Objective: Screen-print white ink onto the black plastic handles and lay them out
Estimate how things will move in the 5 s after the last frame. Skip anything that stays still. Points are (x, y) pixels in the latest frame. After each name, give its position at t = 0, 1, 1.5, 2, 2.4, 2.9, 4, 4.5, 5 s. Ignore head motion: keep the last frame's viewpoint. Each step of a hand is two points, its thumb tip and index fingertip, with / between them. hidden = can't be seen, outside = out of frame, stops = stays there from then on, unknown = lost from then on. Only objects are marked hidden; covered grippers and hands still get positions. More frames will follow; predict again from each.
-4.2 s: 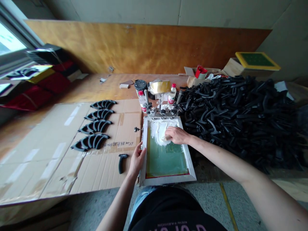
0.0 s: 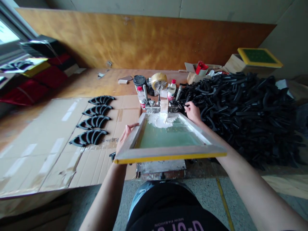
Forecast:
screen printing frame with green mesh: (166, 137) (161, 115) (167, 111) (166, 143) (165, 146) (165, 146) (167, 114) stops
small ink-covered squeegee: (164, 107) (164, 107) (164, 107) (164, 107) (164, 120) (161, 131) (167, 104) stops
black plastic handle: hidden (184, 140) (168, 134) hidden hidden hidden (148, 147) (103, 165) (100, 168)
black plastic handle: hidden hidden hidden hidden hidden hidden hidden (191, 129) (181, 130)
right hand: (184, 109)/(183, 106) (185, 143)/(187, 139) (172, 136)/(168, 133) (182, 125)/(182, 125) (164, 121)/(163, 118) (165, 134)/(164, 136) (157, 150)/(157, 148) (190, 137)/(192, 130) (181, 134)/(178, 130)

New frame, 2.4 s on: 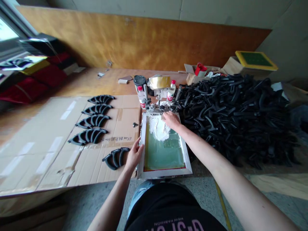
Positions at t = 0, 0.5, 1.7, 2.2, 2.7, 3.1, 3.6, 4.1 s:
screen printing frame with green mesh: (165, 145) (164, 145) (168, 111) (168, 111) (168, 111) (170, 111) (168, 128) hidden
small ink-covered squeegee: (165, 117) (162, 128) (168, 102) (168, 102) (168, 102) (168, 102) (168, 102) (165, 113)
black plastic handle: hidden hidden (148, 145) (103, 163) (100, 165) stops
black plastic handle: hidden hidden hidden (190, 129) (180, 129) (164, 133) hidden hidden
left hand: (144, 145)/(140, 139) (143, 145)/(140, 139) (149, 144)/(154, 148) (107, 165)/(106, 175) (129, 119)/(131, 123) (132, 112)/(138, 119) (133, 119)/(138, 121) unknown
right hand: (163, 120)/(163, 117) (164, 133)/(164, 134) (157, 148)/(156, 147) (189, 136)/(191, 130) (180, 133)/(177, 129) (170, 134)/(166, 134) (166, 132)/(165, 128) (168, 116)/(168, 107)

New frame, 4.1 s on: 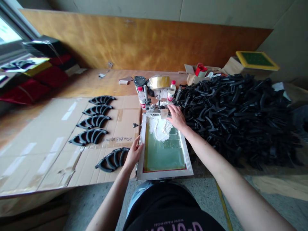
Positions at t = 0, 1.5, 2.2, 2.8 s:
screen printing frame with green mesh: hidden (174, 110) (177, 120) (177, 120)
small ink-covered squeegee: (165, 114) (161, 103) stops
black plastic handle: hidden (165, 133) (161, 133) (117, 134)
right hand: (168, 117)/(168, 107) (180, 119)/(180, 119) (166, 136)/(165, 136) (137, 117)/(136, 113)

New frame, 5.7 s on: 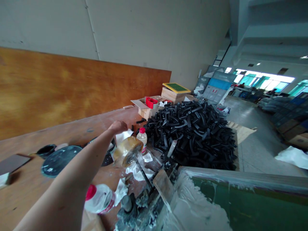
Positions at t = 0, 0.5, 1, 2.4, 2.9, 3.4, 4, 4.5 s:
white tissue: (123, 135) (99, 107) hidden hidden outside outside outside outside
red bottle cap: (90, 192) (90, 192) (90, 192) (90, 179) hidden outside outside outside
left hand: (129, 125)/(126, 127) (69, 100)/(73, 102) unknown

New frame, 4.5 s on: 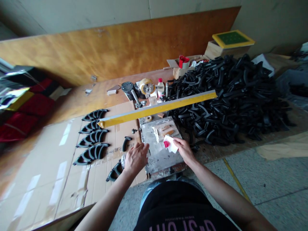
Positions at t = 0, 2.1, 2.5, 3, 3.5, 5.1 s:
black plastic handle: (126, 143) hidden (152, 156) (150, 158) (153, 157) hidden
white tissue: (171, 144) (170, 141) (155, 141) (155, 152) (172, 153) hidden
clear plastic bottle with red label: (127, 161) (135, 99) stops
red bottle cap: (167, 144) (131, 92) stops
right hand: (173, 140)/(169, 138) (169, 139)/(167, 138) (162, 145)/(154, 143) (161, 160)/(153, 158) (175, 150)/(169, 150) unknown

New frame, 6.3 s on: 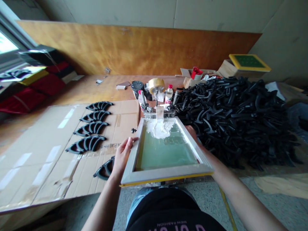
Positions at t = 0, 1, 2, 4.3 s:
screen printing frame with green mesh: (164, 148) (164, 151) (167, 121) (166, 149)
small ink-covered squeegee: (160, 113) (162, 137) (160, 110) (160, 110)
black plastic handle: hidden hidden (161, 138) (93, 177)
left hand: (134, 139)/(138, 139) (142, 150)/(140, 145) (156, 147)/(159, 147) (132, 139)/(139, 139)
right hand: (182, 125)/(181, 124) (164, 138)/(162, 140) (162, 141)/(162, 142) (182, 123)/(181, 122)

